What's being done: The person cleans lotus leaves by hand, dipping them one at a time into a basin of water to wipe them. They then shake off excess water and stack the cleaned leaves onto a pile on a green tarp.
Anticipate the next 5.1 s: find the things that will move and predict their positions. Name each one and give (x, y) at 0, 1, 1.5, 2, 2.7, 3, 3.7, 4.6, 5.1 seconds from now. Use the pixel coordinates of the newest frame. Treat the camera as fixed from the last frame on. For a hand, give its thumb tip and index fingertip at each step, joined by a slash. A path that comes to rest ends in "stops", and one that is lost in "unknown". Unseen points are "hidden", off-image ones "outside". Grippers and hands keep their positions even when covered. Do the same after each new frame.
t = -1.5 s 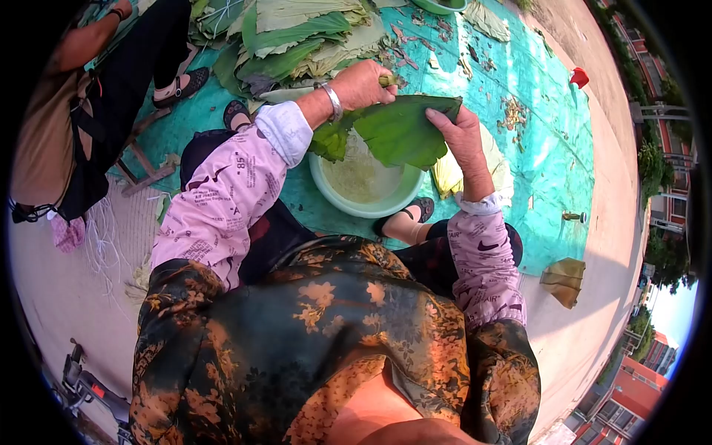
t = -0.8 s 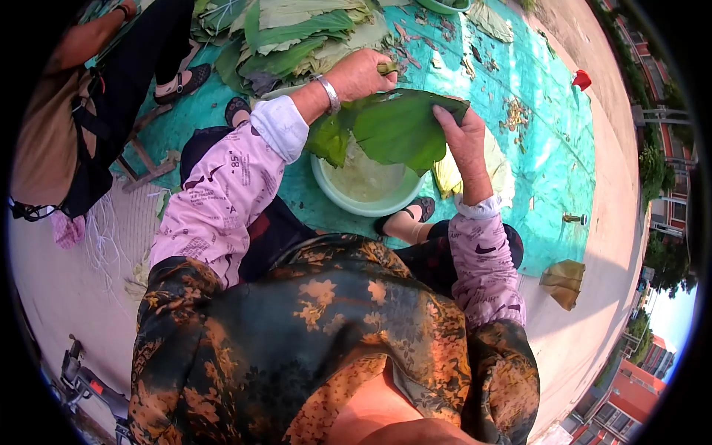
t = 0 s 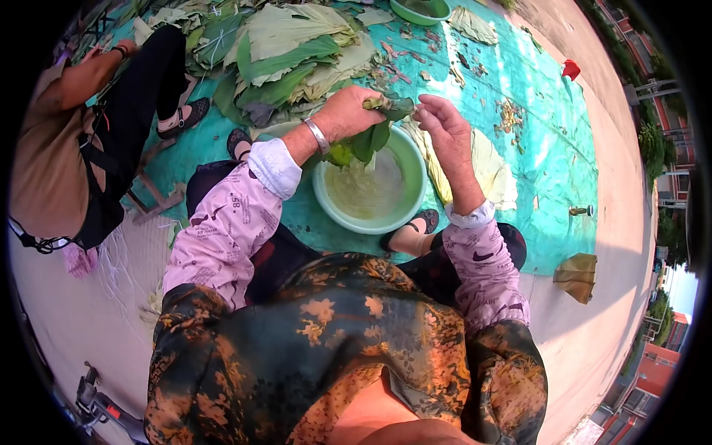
dark green lotus leaf with pale underside: (373, 130) (348, 160) (400, 151) (395, 150) (385, 142) (374, 162) (444, 140) (481, 171) (476, 173)
bright green lotus leaf with ragged edge: (339, 154) (323, 172) (353, 159) hidden hidden hidden (330, 153) (341, 155) (342, 154)
small torn leaf scrap: hidden (432, 143) (526, 228) (543, 208) stops
left hand: (381, 119)/(385, 108) (381, 135)/(382, 119) (388, 134)/(392, 121) (399, 141)/(397, 125) (384, 123)/(388, 103) (384, 127)/(393, 116) (372, 111)/(371, 105) (360, 122)/(360, 117) (367, 125)/(365, 116)
right hand: (422, 114)/(422, 98) (430, 123)/(429, 120) (554, 219)/(556, 218) (428, 166)/(429, 153) (427, 122)/(423, 120) (414, 134)/(410, 124) (491, 118)/(488, 118) (473, 191)/(473, 183) (471, 214)/(466, 203)

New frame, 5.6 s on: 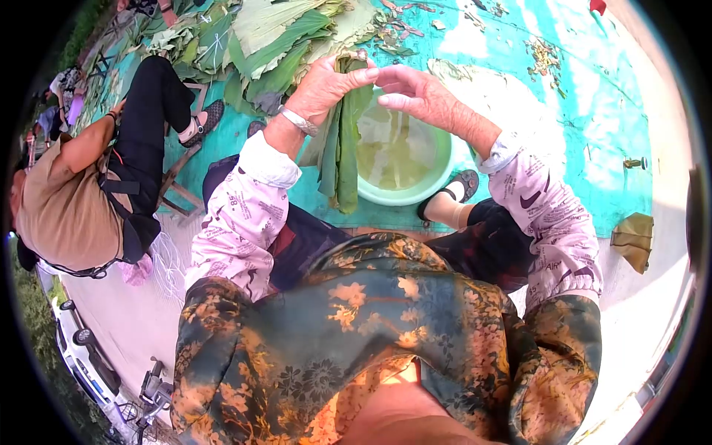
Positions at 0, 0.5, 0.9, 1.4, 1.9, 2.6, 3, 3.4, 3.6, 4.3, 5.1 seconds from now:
bright green lotus leaf with ragged edge: (348, 145) (379, 129) (381, 136) (379, 129) (379, 119) (380, 141) (377, 143) (374, 137) (390, 130) (434, 101) (539, 50)
smooth green folded lotus leaf: (329, 156) (326, 140) (312, 137) hidden hidden hidden hidden hidden hidden hidden (324, 65)
left hand: (377, 72)/(376, 67) (359, 74)/(362, 64) (363, 77)/(364, 70) (361, 91)/(359, 83) (345, 69)/(343, 67) (334, 69)/(325, 66) (325, 66)/(317, 65) (327, 61)/(323, 60) (324, 61)/(323, 58) (338, 60)/(323, 60) (346, 66)/(339, 61)
right hand: (384, 99)/(379, 78) (392, 82)/(390, 79) (395, 77)/(392, 68) (404, 80)/(399, 71) (403, 90)/(398, 82) (399, 134)/(394, 127) (398, 165)/(390, 160) (402, 129)/(395, 122) (411, 113)/(400, 103) (472, 66)/(471, 62) (605, 73)/(604, 72)

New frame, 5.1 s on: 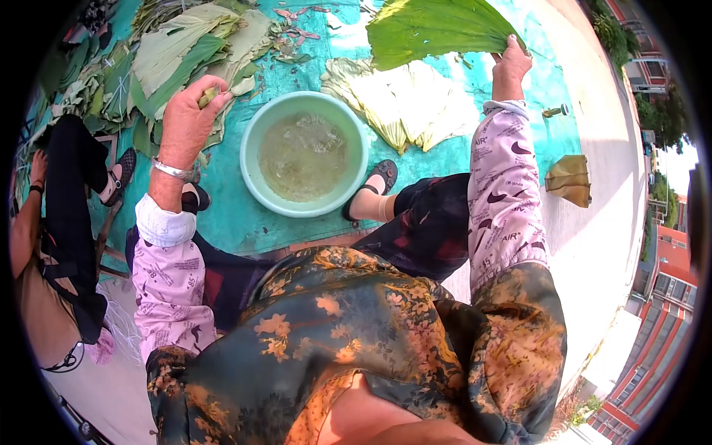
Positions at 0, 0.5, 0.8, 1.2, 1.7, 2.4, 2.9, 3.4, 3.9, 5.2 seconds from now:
bright green lotus leaf with ragged edge: (436, 28) (416, 92) (420, 94) (438, 88) (435, 95) (424, 94) (396, 98) stops
smooth green folded lotus leaf: (207, 99) (212, 110) (213, 114) (217, 111) (216, 111) (218, 110) (263, 161) (266, 139) (248, 166) (319, 121)
left hand: (228, 94)/(221, 90) (230, 107)/(226, 96) (232, 110)/(229, 97) (234, 109)/(233, 96) (234, 110)/(232, 98) (236, 110)/(235, 97) (240, 85)/(254, 81) (235, 99)/(240, 81) (248, 129)/(259, 121) (203, 78)/(206, 77)
right hand: (511, 34)/(510, 33) (414, 121)/(413, 111) (416, 131)/(416, 127) (429, 114)/(428, 104) (435, 126)/(433, 121) (421, 141)/(420, 139) (269, 139)/(267, 112) (277, 114)/(274, 106) (268, 112)/(267, 94) (305, 169)/(302, 154)

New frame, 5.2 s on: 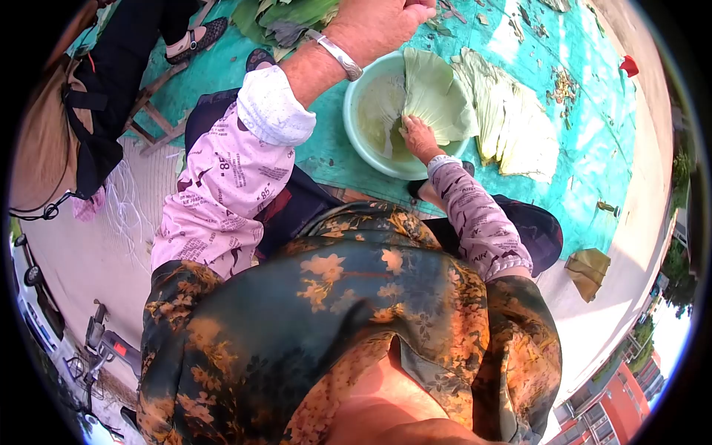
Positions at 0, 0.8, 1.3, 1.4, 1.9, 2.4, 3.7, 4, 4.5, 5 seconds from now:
smooth green folded lotus leaf: (436, 98) (410, 105) (427, 114) (437, 112) (564, 79) (515, 120) (475, 110) stops
left hand: (431, 10)/(426, 9) (447, 20)/(443, 19) (447, 14)/(442, 14) (446, 16)/(439, 14) (420, 23)/(418, 18) (415, 43)/(415, 37) (217, 1)/(223, 0) (148, 175)/(147, 170) (229, 210)/(229, 210) (241, 248)/(233, 257)
right hand: (400, 131)/(404, 117) (397, 113)/(391, 108) (455, 92)/(451, 91) (476, 87)/(472, 85) (599, 83)/(602, 81) (496, 143)/(497, 134) (468, 126)/(464, 112) (422, 171)/(414, 158) (405, 175)/(399, 164) (413, 166)/(405, 157)

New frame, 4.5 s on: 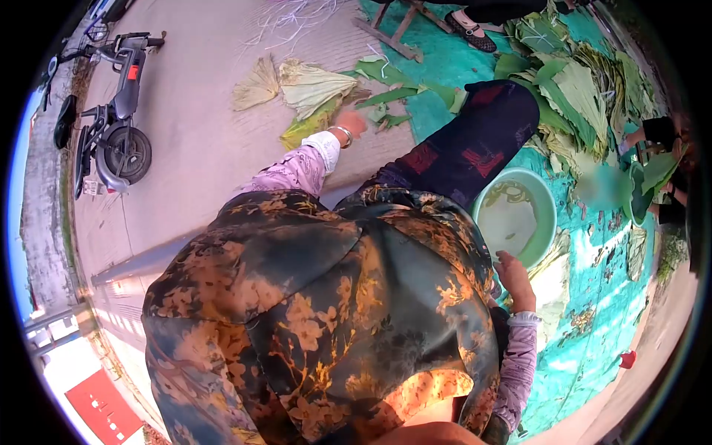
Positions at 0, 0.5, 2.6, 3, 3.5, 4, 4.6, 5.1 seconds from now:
small wooden folding stool: hidden hidden (407, 241) (407, 255) (394, 264) (356, 235) (378, 125) (371, 121)
left hand: (361, 126)/(361, 125) (324, 155)/(309, 152) (594, 240)/(590, 196) (657, 168)/(650, 153) (650, 124)/(643, 126) (588, 214)/(583, 217) (583, 201)/(579, 201) (635, 76)/(628, 76)
right hand: (496, 265)/(499, 255) (502, 266)/(504, 255) (387, 268)/(387, 259) (393, 266)/(397, 259) (387, 269)/(387, 266) (388, 250)/(388, 247) (376, 155)/(382, 160) (327, 90)/(342, 98)

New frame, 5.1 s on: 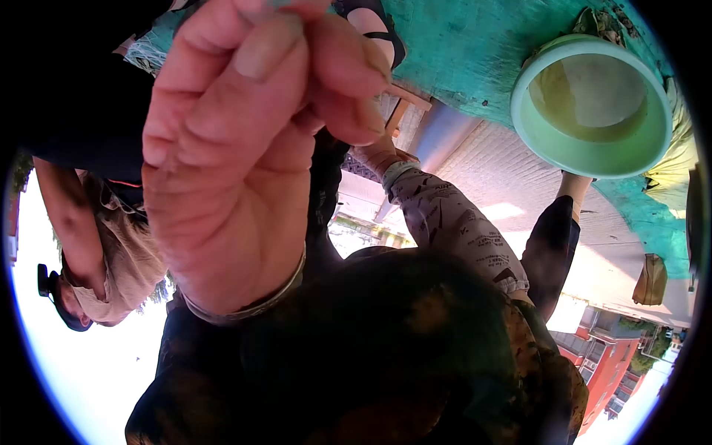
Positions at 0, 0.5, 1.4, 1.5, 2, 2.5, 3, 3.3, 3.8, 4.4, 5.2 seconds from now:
smooth green folded lotus leaf: (675, 156) (675, 156) (675, 156) (675, 156) (675, 156) (675, 156) (675, 156) (675, 156) (675, 156) (677, 187) (680, 191)
mint green plastic basin: (591, 107) (591, 107) (591, 107) (591, 107) (591, 107) (591, 107) (588, 112) (587, 112) (585, 104) (578, 95) (574, 94)
small wooden folding stool: (384, 128) (367, 128) hidden hidden hidden (395, 145) stops
right hand: (343, 147)/(355, 133) (345, 146)/(355, 130) (355, 128)/(356, 115) (350, 132)/(350, 118) (487, 333)/(507, 331) (564, 237)/(570, 227) (610, 198)/(605, 190) (610, 197)/(606, 188) (616, 190)/(611, 182) (644, 210)/(639, 207) (649, 217)/(648, 211)

